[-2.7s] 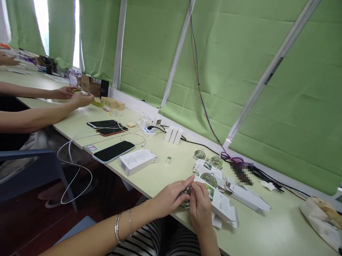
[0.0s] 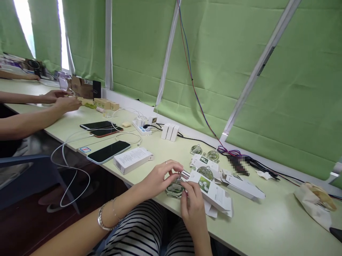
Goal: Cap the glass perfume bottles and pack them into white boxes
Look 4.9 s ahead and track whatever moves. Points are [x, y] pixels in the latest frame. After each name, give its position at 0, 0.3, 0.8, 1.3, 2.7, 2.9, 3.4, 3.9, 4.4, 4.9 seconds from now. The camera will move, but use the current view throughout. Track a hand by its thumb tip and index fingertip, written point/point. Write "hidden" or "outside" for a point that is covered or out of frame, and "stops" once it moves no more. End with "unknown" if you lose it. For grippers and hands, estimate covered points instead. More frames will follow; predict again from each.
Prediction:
round glass perfume bottle: [174, 188] [173, 188] [172, 186] [173, 187] [171, 188] [173, 187] [171, 186] [189, 184] [192, 185] [194, 186]
silver bottle cap: [185, 175] [184, 171] [175, 168] [167, 165] [178, 178] [177, 179] [178, 177] [203, 183] [209, 190] [212, 193]
white printed perfume box: [133, 160] [133, 160] [133, 160] [133, 160] [133, 160] [133, 160] [139, 160] [172, 171] [175, 177] [175, 177]
left hand: [176, 173]/[182, 172] [176, 173]/[183, 167] [165, 164]/[169, 153] [169, 169]/[173, 165] [170, 192]/[175, 185] [169, 187]/[173, 175] [144, 163]/[144, 142] [176, 185]/[171, 149] [175, 176]/[172, 160] [173, 176]/[175, 167]
right hand: [186, 194]/[179, 185] [186, 181]/[185, 168] [186, 179]/[181, 173] [188, 180]/[184, 173] [178, 184]/[179, 171] [176, 186]/[177, 172] [173, 189]/[181, 169] [189, 186]/[211, 181] [193, 188]/[217, 189] [194, 189]/[220, 191]

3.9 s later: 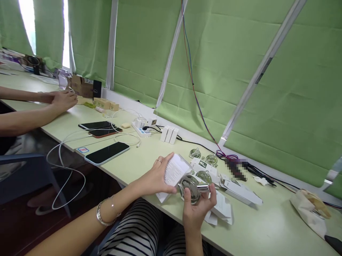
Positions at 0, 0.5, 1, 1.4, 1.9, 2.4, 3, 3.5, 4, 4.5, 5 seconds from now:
round glass perfume bottle: [189, 188] [193, 190] [194, 192] [202, 170] [177, 168] [177, 175] hidden hidden hidden hidden hidden
silver bottle cap: [203, 188] [209, 196] [212, 199] [224, 169] [188, 164] [183, 172] hidden hidden hidden hidden hidden
white printed perfume box: [172, 175] [176, 181] [176, 181] [176, 181] [170, 186] [172, 188] [173, 184] [177, 185] stops
left hand: [175, 190]/[172, 153] [175, 181]/[173, 164] [173, 180]/[176, 171] [172, 181]/[176, 179] [174, 186]/[171, 174] [174, 187]/[173, 173] [173, 185]/[174, 174] [174, 185]/[174, 173] [175, 184]/[177, 176] [176, 185]/[180, 175] [175, 176]/[170, 176]
right hand: [189, 191]/[211, 186] [193, 193]/[217, 194] [195, 194]/[220, 197] [202, 173]/[227, 168] [183, 172]/[189, 158] [187, 173]/[183, 168] [186, 184]/[180, 176] [192, 185]/[202, 176] [190, 185]/[192, 176] [185, 187]/[189, 172] [183, 187]/[185, 173]

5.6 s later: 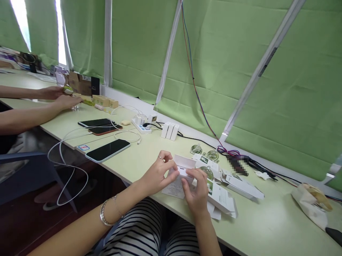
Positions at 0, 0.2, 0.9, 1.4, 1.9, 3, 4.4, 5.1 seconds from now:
white printed perfume box: [178, 181] [178, 181] [180, 182] [179, 183] [179, 183] [179, 182] [181, 137] [183, 134]
left hand: [176, 172]/[177, 171] [177, 173]/[179, 166] [177, 176]/[175, 172] [174, 171]/[178, 169] [173, 170]/[177, 170] [173, 172]/[176, 172] [185, 139]/[185, 134] [187, 136]/[190, 132]
right hand: [186, 179]/[190, 173] [187, 178]/[187, 175] [193, 182]/[192, 177] [194, 178]/[191, 173] [194, 178]/[190, 174] [190, 183]/[188, 178] [221, 241]/[210, 227] [224, 239]/[213, 229]

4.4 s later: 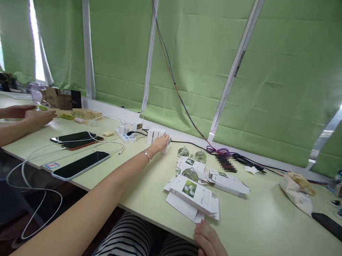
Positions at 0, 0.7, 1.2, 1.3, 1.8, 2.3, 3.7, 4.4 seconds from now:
white printed perfume box: [194, 193] [194, 193] [193, 192] [190, 195] [198, 201] [205, 204] [173, 196] [175, 200]
plain white cardboard box insert: [183, 206] [183, 206] [183, 206] [183, 206] [183, 206] [177, 207] [137, 169] [137, 169]
left hand: [170, 144]/[170, 140] [173, 141]/[175, 136] [174, 200]/[180, 181] [172, 211]/[179, 187] [163, 209]/[170, 190] [180, 236]/[187, 216] [177, 222]/[182, 186] [179, 221]/[183, 191]
right hand: [203, 251]/[193, 237] [205, 249]/[195, 239] [216, 219]/[220, 204] [207, 221]/[209, 201] [220, 227]/[220, 218] [227, 232]/[230, 224] [195, 195]/[190, 185] [195, 198]/[188, 193]

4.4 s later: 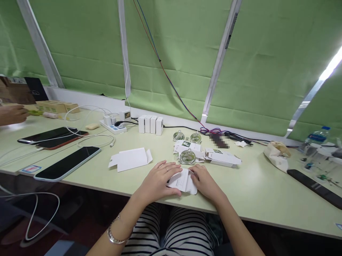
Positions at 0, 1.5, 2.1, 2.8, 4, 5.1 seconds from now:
white printed perfume box: [175, 181] [171, 171] stops
left hand: [181, 197]/[181, 172] [190, 181]/[188, 166] [192, 180]/[191, 164] [193, 179]/[192, 165] [197, 185]/[193, 165] [197, 185]/[192, 165]
right hand: [193, 175]/[186, 173] [194, 175]/[186, 165] [187, 180]/[187, 162] [191, 179]/[189, 163] [194, 171]/[191, 168] [193, 177]/[190, 171]

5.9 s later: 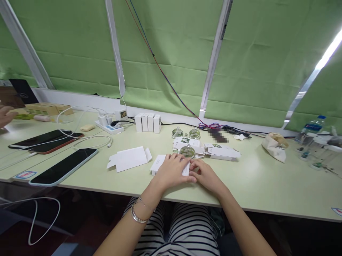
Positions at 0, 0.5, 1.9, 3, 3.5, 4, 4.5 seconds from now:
white printed perfume box: [171, 166] [170, 166] [170, 171] [164, 188] [164, 179] [156, 185] [156, 185]
plain white cardboard box insert: [131, 158] [131, 158] [136, 159] [136, 159] [135, 156] [145, 154] [172, 171]
left hand: [198, 180]/[192, 161] [197, 181]/[191, 161] [137, 169]/[134, 151] [137, 168]/[134, 151] [137, 164]/[134, 149] [146, 167]/[143, 145] [163, 190]/[165, 159]
right hand: [192, 173]/[191, 173] [196, 173]/[189, 173] [191, 167]/[184, 165] [183, 199]/[175, 177] [177, 193]/[176, 168] [185, 172]/[181, 163] [184, 185]/[184, 158]

